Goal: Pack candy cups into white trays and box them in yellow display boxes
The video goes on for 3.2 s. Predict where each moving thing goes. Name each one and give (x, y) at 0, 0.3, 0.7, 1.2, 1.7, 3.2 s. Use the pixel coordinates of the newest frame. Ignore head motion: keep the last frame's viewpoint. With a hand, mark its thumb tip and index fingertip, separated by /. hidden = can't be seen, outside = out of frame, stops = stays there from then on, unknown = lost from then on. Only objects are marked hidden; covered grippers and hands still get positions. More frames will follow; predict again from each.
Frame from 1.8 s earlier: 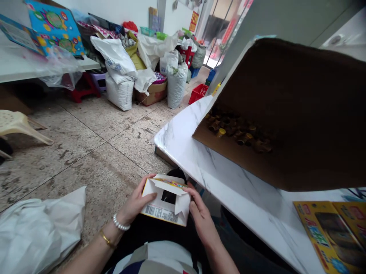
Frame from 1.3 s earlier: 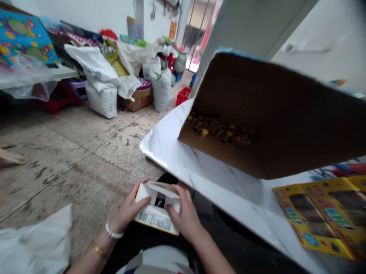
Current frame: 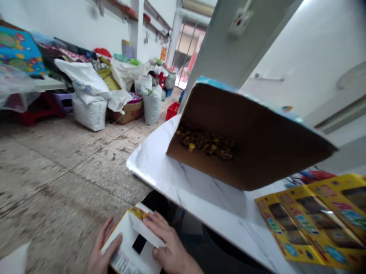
right hand: (153, 250)/(144, 221) (158, 232)/(150, 214) (152, 232)/(158, 200) (148, 258)/(161, 206) (152, 234)/(160, 200) (151, 223)/(164, 193)

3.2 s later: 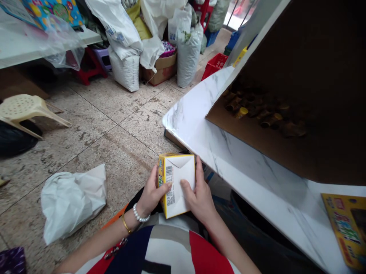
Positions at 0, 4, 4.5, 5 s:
right hand: (184, 179)/(198, 157) (268, 127)/(285, 116) (291, 113)/(296, 109) (279, 108)/(275, 103)

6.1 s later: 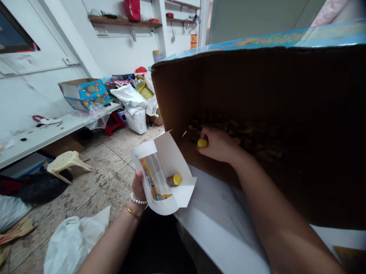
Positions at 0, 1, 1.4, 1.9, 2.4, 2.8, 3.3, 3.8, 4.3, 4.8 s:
yellow-lidded candy cup: (175, 180) (178, 177) (177, 178) (176, 179) (178, 180) (181, 182) (180, 183) (181, 184) (180, 186) (177, 176)
yellow-lidded candy cup: (202, 144) (174, 168) (173, 168) (173, 169) (174, 170) (178, 172) (178, 172) (179, 173) (178, 175) (173, 167)
yellow-lidded candy cup: hidden (188, 141) (171, 149) (169, 157) (170, 161) (174, 163) (174, 163) (176, 164) (176, 165) (168, 159)
yellow-lidded candy cup: hidden hidden hidden hidden hidden (175, 145) (171, 154) (172, 155) (173, 156) (162, 152)
yellow-lidded candy cup: hidden hidden hidden hidden hidden hidden hidden hidden (170, 147) (158, 143)
left hand: (139, 171)/(154, 158) (140, 169)/(154, 154) (140, 169)/(156, 156) (139, 169)/(155, 154) (140, 168)/(160, 154) (143, 169)/(159, 155) (144, 168)/(163, 155) (145, 169)/(165, 157) (144, 169)/(163, 158) (143, 171)/(146, 155)
right hand: (203, 147)/(202, 138) (191, 145)/(187, 137) (172, 158)/(167, 149) (164, 159)/(170, 155) (212, 139)/(213, 136) (170, 151)/(169, 145) (223, 143)/(225, 142) (171, 149)/(172, 149) (206, 142)/(208, 138) (189, 156)/(185, 144)

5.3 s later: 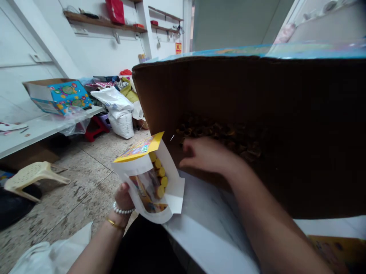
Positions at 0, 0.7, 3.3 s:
yellow-lidded candy cup: (164, 182) (161, 184) (162, 191)
yellow-lidded candy cup: (143, 149) (145, 147) (151, 149)
yellow-lidded candy cup: (160, 191) (154, 192) (153, 199)
yellow-lidded candy cup: hidden (187, 158) (152, 185)
left hand: (123, 182)/(134, 166) (120, 175)/(130, 166) (125, 173)/(139, 165)
right hand: (182, 163)/(186, 154) (187, 159)/(180, 151) (197, 145)/(192, 141)

